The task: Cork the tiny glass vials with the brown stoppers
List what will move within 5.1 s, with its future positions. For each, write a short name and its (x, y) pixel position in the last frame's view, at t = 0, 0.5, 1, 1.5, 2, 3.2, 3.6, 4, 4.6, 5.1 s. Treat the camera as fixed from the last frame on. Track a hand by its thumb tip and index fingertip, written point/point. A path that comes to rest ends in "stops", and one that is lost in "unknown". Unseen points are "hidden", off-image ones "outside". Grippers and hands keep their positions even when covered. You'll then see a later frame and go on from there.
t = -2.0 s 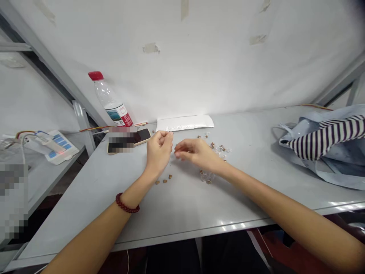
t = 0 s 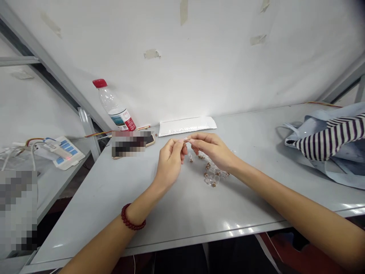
tiny glass vial: (186, 142) (188, 144) (188, 146) (185, 149) stops
tiny glass vial: hidden hidden hidden hidden (170, 153) (179, 151) (186, 149) (187, 150) stops
brown cork stopper: (189, 140) (190, 141) (185, 145) (181, 148) stops
brown cork stopper: (175, 180) (175, 180) (175, 180) (175, 180) (175, 180) (184, 152) (187, 148) (189, 149) (188, 149) (187, 156)
left hand: (182, 139)/(185, 150) (184, 139)/(183, 152) (188, 137)/(187, 155) (167, 153)/(166, 152) (171, 155)/(168, 159) (181, 154)/(182, 156) (188, 151)/(185, 148) (189, 151)/(187, 149) (189, 147)/(184, 147) (170, 148)/(167, 148)
right hand: (190, 142)/(186, 148) (190, 140)/(190, 151) (188, 145)/(191, 158) (190, 152)/(187, 151) (180, 179)/(176, 184) (185, 152)/(186, 155) (187, 149)/(189, 153) (187, 148)/(192, 153) (187, 149)/(189, 153) (188, 151)/(188, 155)

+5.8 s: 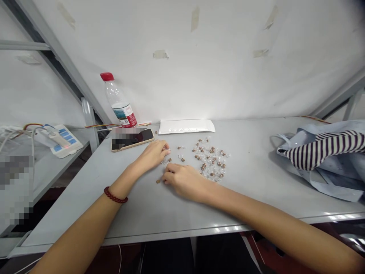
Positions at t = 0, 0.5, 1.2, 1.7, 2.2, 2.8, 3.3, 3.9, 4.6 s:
tiny glass vial: (169, 151) (182, 148) (184, 146) (210, 125) (216, 138) (217, 142) (222, 144) hidden hidden
brown cork stopper: (165, 181) (187, 145) (186, 145) hidden hidden hidden hidden hidden hidden
left hand: (170, 150)/(169, 151) (185, 149)/(182, 150) (187, 149)/(189, 150) (175, 142)/(173, 143) (176, 148)/(173, 150) (166, 181)/(162, 180) (162, 182)/(163, 185) (188, 185)/(183, 188) (186, 180)/(184, 184)
right hand: (167, 181)/(165, 183) (192, 144)/(185, 145) (188, 145)/(184, 146) (211, 126)/(208, 127) (217, 137)/(217, 141) (220, 141)/(219, 143) (226, 143)/(223, 146) (245, 196)/(237, 187) (232, 188)/(217, 186)

